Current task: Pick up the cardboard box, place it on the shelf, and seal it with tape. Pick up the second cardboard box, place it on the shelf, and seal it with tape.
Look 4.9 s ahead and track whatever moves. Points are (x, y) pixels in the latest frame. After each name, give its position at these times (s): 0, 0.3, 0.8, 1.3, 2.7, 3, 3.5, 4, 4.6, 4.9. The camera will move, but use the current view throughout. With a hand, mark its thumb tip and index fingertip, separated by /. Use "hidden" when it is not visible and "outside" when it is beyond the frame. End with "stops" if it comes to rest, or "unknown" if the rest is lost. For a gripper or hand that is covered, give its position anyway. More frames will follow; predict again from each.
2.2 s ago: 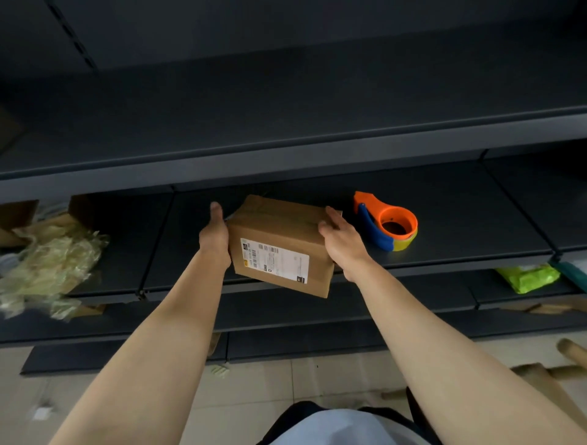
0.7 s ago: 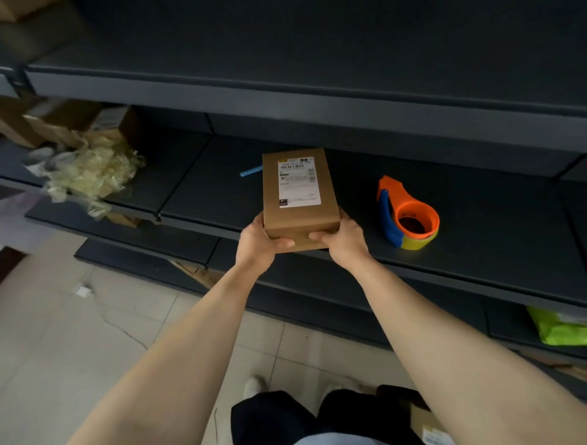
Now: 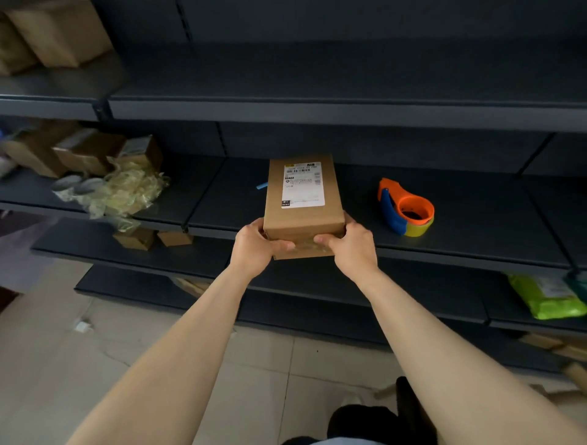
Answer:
large cardboard box with white label: (304, 206) (274, 223) (187, 205) (145, 52) (186, 44) stops
left hand: (294, 247)/(282, 225) (259, 272)/(249, 243) (170, 273)/(157, 227) (139, 103)/(105, 61) (116, 25)/outside (218, 135)/(217, 84) (503, 399)/(525, 338) outside outside outside
right hand: (315, 234)/(331, 208) (285, 259)/(311, 222) (206, 262)/(239, 206) (156, 78)/(194, 57) (151, 16)/outside (245, 115)/(334, 90) (570, 426)/outside outside outside outside

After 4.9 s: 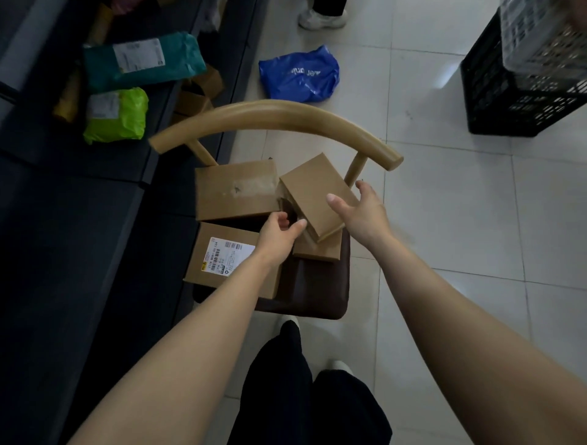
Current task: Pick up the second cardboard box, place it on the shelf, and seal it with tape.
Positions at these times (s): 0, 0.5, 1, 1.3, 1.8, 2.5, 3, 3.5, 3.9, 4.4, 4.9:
small cardboard box: (318, 195) (312, 196) (310, 202) (309, 206) (263, 200) outside outside outside outside outside outside
left hand: (302, 220)/(287, 212) (305, 217)/(308, 237) (293, 212)/(289, 220) (289, 224)/(290, 225) (232, 225)/(220, 216) unknown
right hand: (329, 191)/(359, 177) (297, 194)/(328, 163) (285, 204)/(320, 173) (290, 183)/(313, 163) (279, 154)/(301, 150) unknown

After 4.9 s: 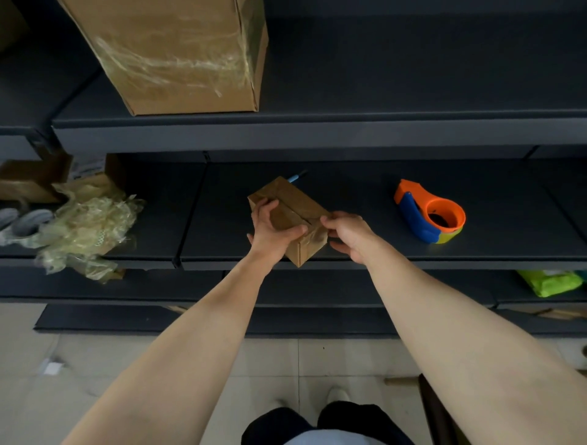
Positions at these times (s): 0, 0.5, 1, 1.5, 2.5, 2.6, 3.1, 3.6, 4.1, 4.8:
orange and blue tape dispenser: (430, 212) (430, 212) (430, 212) (430, 212) (388, 211) (368, 205) (358, 214) (371, 238) (354, 226) (372, 250)
left hand: (305, 225)/(277, 199) (304, 224)/(276, 198) (305, 225)/(295, 203) (309, 226)/(305, 210) (317, 222)/(318, 216) (313, 216)/(315, 213) (333, 180)/(331, 189) (294, 161)/(300, 187) (321, 198)/(321, 204) (294, 193)/(285, 199)
right hand: (319, 216)/(320, 215) (316, 215)/(319, 217) (316, 215)/(316, 219) (333, 217)/(332, 214) (398, 227)/(402, 221) (385, 223)/(383, 219) (385, 205)/(389, 226) (388, 224)/(409, 253) (368, 211)/(382, 236) (371, 230)/(392, 250)

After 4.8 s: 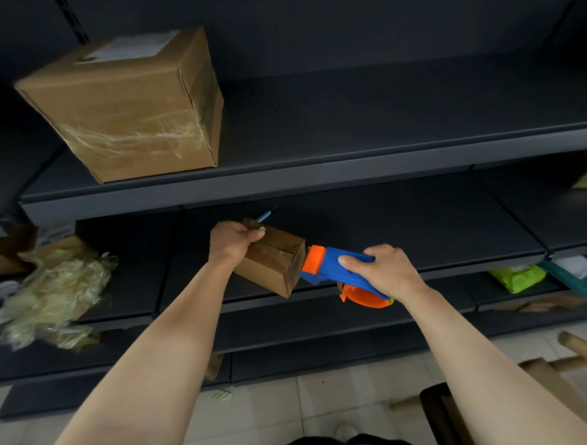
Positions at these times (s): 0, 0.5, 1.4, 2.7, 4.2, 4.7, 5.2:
small cardboard box: (268, 258) (268, 257) (264, 255) (263, 255) (269, 256) (268, 255) (293, 259)
orange and blue tape dispenser: (347, 273) (342, 278) (338, 279) (332, 257) (350, 258) (348, 258) (352, 255)
left hand: (265, 230)/(257, 237) (259, 236)/(235, 217) (284, 242)/(269, 224) (302, 251)/(269, 222) (284, 240)/(280, 224) (299, 257)/(284, 237) (287, 267)/(290, 255)
right hand: (339, 255)/(363, 271) (335, 261)/(357, 275) (336, 268)/(350, 282) (327, 246)/(344, 254) (364, 234)/(363, 260) (364, 237)/(363, 264) (369, 233)/(368, 259)

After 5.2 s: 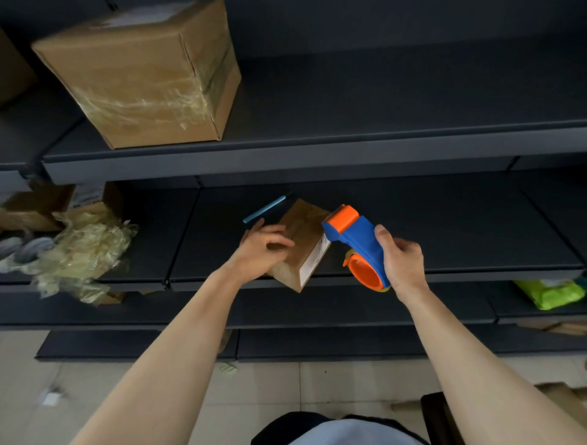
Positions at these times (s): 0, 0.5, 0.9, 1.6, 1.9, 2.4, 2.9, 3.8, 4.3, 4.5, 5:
orange and blue tape dispenser: (358, 246) (365, 253) (362, 259) (348, 252) (385, 260) (380, 262) (370, 265) (365, 266) (384, 291) (368, 285) (373, 269)
left hand: (291, 251)/(295, 239) (283, 259)/(294, 227) (275, 244)/(299, 229) (310, 228)/(314, 235) (259, 205)/(267, 220) (276, 218)/(269, 217) (271, 219)/(263, 216) (319, 235)/(315, 221) (336, 242)/(313, 216) (330, 239)/(317, 215) (311, 218)/(306, 202)
right hand: (378, 225)/(375, 252) (380, 230)/(377, 254) (372, 236)/(371, 257) (353, 231)/(369, 257) (384, 245)/(407, 263) (375, 246)/(398, 263) (366, 251)/(382, 266) (363, 254)/(374, 268) (378, 276)/(390, 287) (359, 267)/(375, 277) (361, 249)/(388, 268)

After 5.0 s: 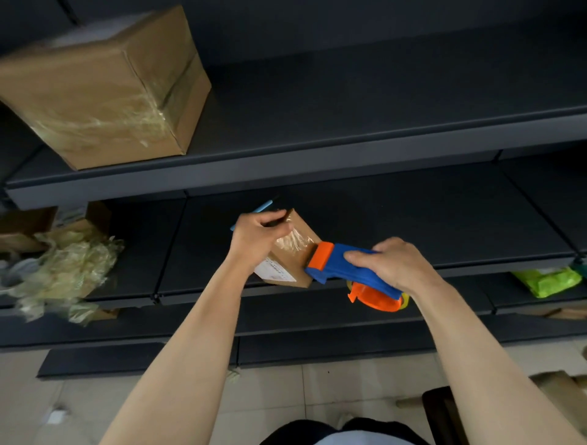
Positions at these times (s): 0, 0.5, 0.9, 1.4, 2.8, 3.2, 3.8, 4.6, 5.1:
small cardboard box: (287, 250) (272, 253) (276, 246) (276, 245) (276, 255) (278, 254) (270, 255) (270, 244) (268, 243)
orange and blue tape dispenser: (357, 273) (317, 251) (351, 269) (328, 278) (365, 290) (339, 290) (337, 292) (317, 246) (307, 240)
left hand: (292, 224)/(287, 208) (259, 219)/(258, 211) (271, 212)/(269, 205) (297, 231)/(267, 215) (261, 224)/(253, 229) (262, 225)/(256, 229) (303, 254)/(272, 232) (256, 207)/(258, 233) (254, 207)/(253, 218)
right hand: (344, 253)/(372, 271) (299, 226)/(334, 237) (340, 248)/(370, 269) (317, 257)/(341, 272) (347, 266)/(380, 283) (325, 268)/(353, 281) (324, 269)/(350, 282) (298, 216)/(332, 224) (291, 212)/(324, 224)

